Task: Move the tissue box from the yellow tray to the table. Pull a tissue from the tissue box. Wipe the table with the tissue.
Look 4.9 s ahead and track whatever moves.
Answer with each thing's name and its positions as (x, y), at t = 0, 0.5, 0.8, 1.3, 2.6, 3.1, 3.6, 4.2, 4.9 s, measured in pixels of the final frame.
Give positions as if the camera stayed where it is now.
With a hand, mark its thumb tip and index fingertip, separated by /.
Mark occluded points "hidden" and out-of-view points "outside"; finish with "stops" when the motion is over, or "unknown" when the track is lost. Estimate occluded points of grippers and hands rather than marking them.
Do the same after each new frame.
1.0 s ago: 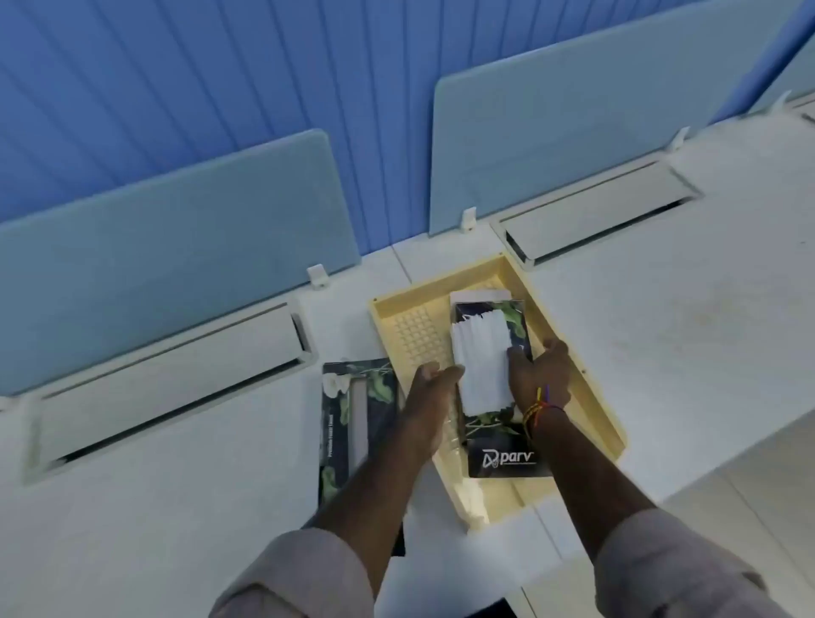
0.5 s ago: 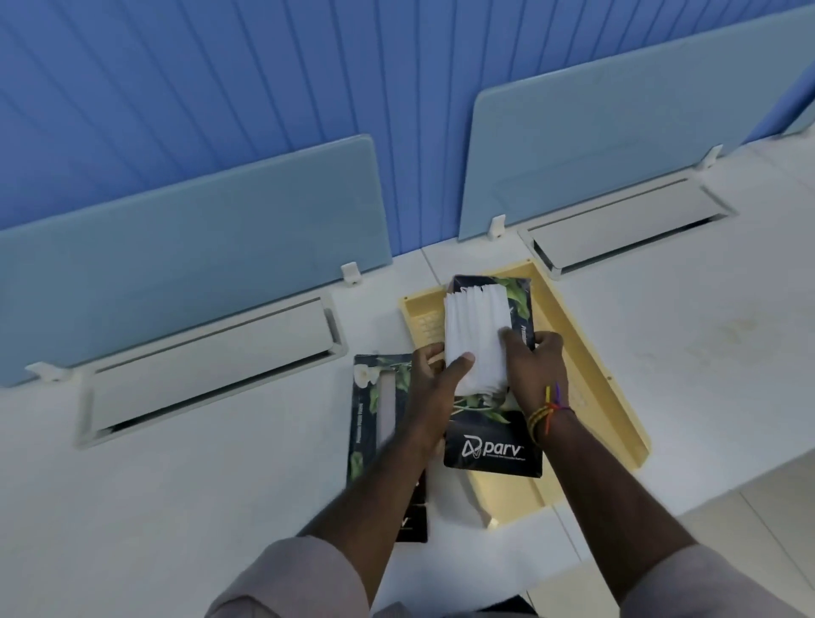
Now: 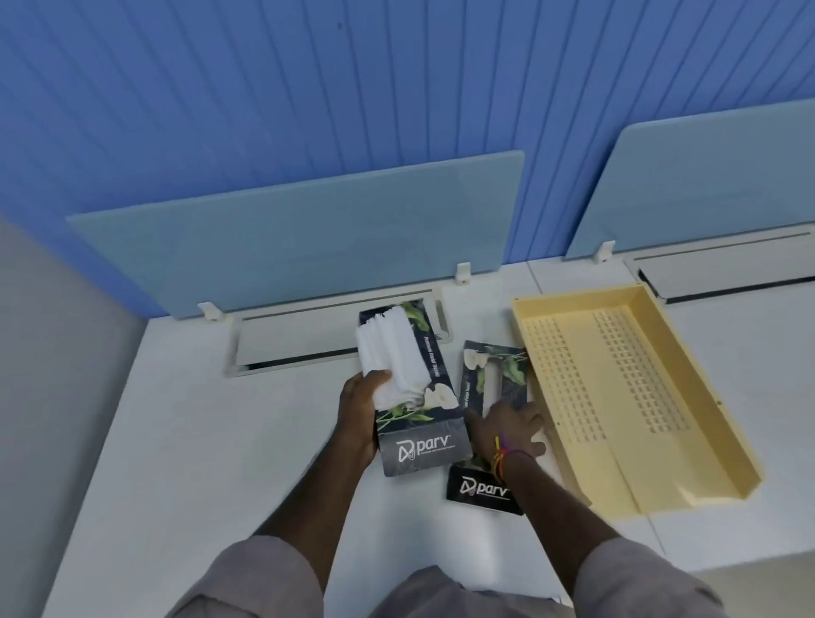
black Parv tissue box topped with white tissues: (410, 385) (400, 396) (469, 401) (481, 405) stops
black Parv tissue box with oval slot: (493, 418) (522, 359) (616, 395) stops
single white tissue: hidden hidden hidden hidden (520, 323) (381, 407) (330, 441) (315, 411) (258, 499)
left hand: (392, 377)/(399, 378) (383, 385)/(389, 393) (459, 386)/(447, 387) (475, 368)/(452, 371) (491, 381)/(442, 372) (375, 396)/(379, 398) (269, 458)/(266, 457) (226, 451)/(227, 444) (200, 452)/(209, 440)
right hand: (466, 409)/(492, 416) (490, 366)/(518, 372) (576, 384)/(610, 390) (493, 368)/(494, 374) (547, 316)/(546, 324) (390, 386)/(394, 400) (327, 421)/(337, 430) (316, 420)/(326, 406) (250, 481)/(262, 495)

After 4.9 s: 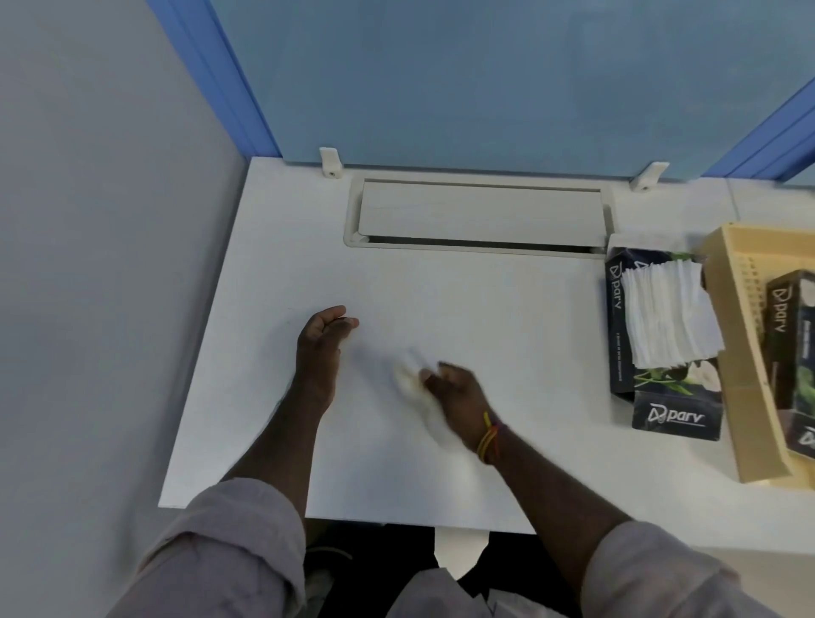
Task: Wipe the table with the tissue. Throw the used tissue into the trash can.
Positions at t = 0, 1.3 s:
single white tissue: (420, 389) (430, 455)
left hand: (352, 324)/(349, 311) (374, 443)/(386, 428)
right hand: (415, 368)/(419, 384) (427, 437)/(411, 430)

